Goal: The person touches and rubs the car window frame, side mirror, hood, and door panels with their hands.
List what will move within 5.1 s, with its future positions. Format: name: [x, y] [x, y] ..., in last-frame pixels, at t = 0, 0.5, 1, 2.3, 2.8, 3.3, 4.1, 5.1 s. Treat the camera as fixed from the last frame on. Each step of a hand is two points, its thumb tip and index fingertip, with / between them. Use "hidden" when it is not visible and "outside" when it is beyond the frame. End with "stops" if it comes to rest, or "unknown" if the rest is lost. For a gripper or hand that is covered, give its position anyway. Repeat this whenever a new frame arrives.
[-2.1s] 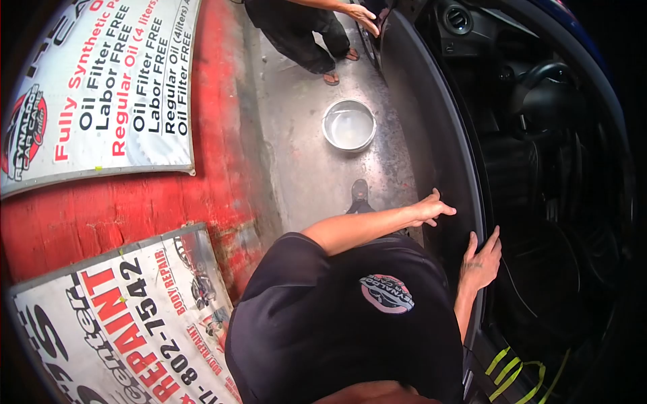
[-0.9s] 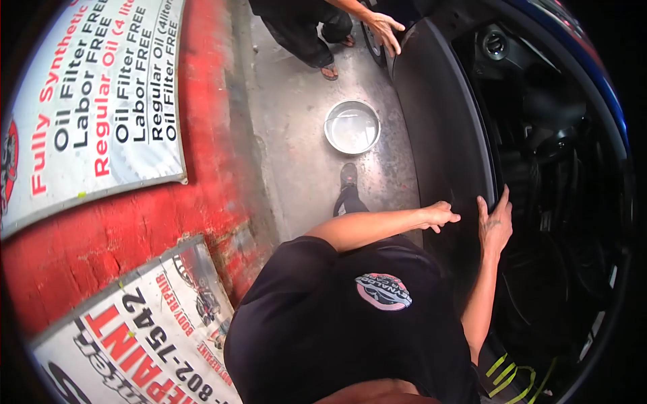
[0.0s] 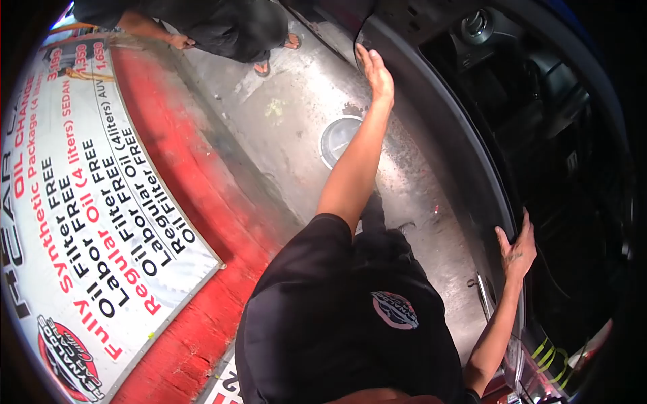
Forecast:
left hand: [372, 50]/[358, 45] [366, 50]/[355, 46] [377, 76]/[368, 71] [501, 260]/[473, 242] [502, 260]/[475, 242] [502, 268]/[477, 245] [502, 278]/[478, 254] [472, 288]/[472, 278]
right hand: [500, 227]/[527, 207] [499, 226]/[526, 206] [499, 227]/[525, 206] [505, 251]/[528, 230] [522, 321]/[535, 316] stops

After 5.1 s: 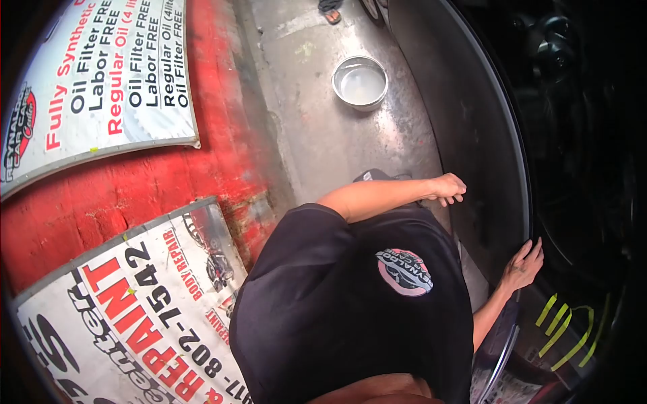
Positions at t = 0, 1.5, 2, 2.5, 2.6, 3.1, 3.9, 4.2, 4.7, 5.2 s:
left hand: [465, 189]/[464, 188] [366, 221]/[368, 216] [393, 263]/[392, 256] [395, 273]/[395, 266] [396, 276]/[395, 269] [401, 279]/[400, 271] [401, 247]/[400, 239] [402, 206]/[403, 204] [409, 111]/[409, 107] [424, 101]/[424, 97]
right hand: [530, 241]/[541, 237] [530, 262]/[542, 256] [526, 265]/[541, 257] [526, 266]/[541, 257] [525, 268]/[542, 259] [527, 271]/[539, 260] [524, 263]/[537, 252] [522, 233]/[539, 220] [497, 121]/[515, 103] [498, 123]/[521, 110]

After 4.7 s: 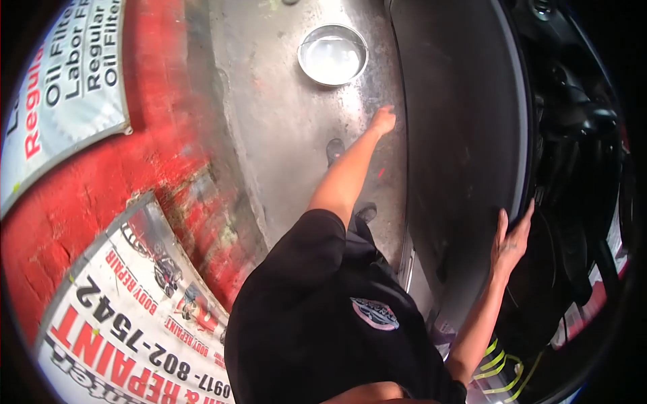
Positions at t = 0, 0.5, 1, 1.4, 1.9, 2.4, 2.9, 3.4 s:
left hand: [392, 117]/[392, 108] [408, 99]/[408, 93] [420, 94]/[421, 85] [475, 126]/[483, 106] [445, 217]/[453, 199] [427, 278]/[439, 258] [314, 261]/[313, 253] [339, 267]/[337, 257]
right hand: [507, 210]/[534, 199] [504, 201]/[532, 195] [511, 204]/[540, 192] [512, 215]/[540, 204] [511, 223]/[537, 213] [493, 285]/[500, 272] [453, 342]/[456, 342] [448, 353]/[454, 355]

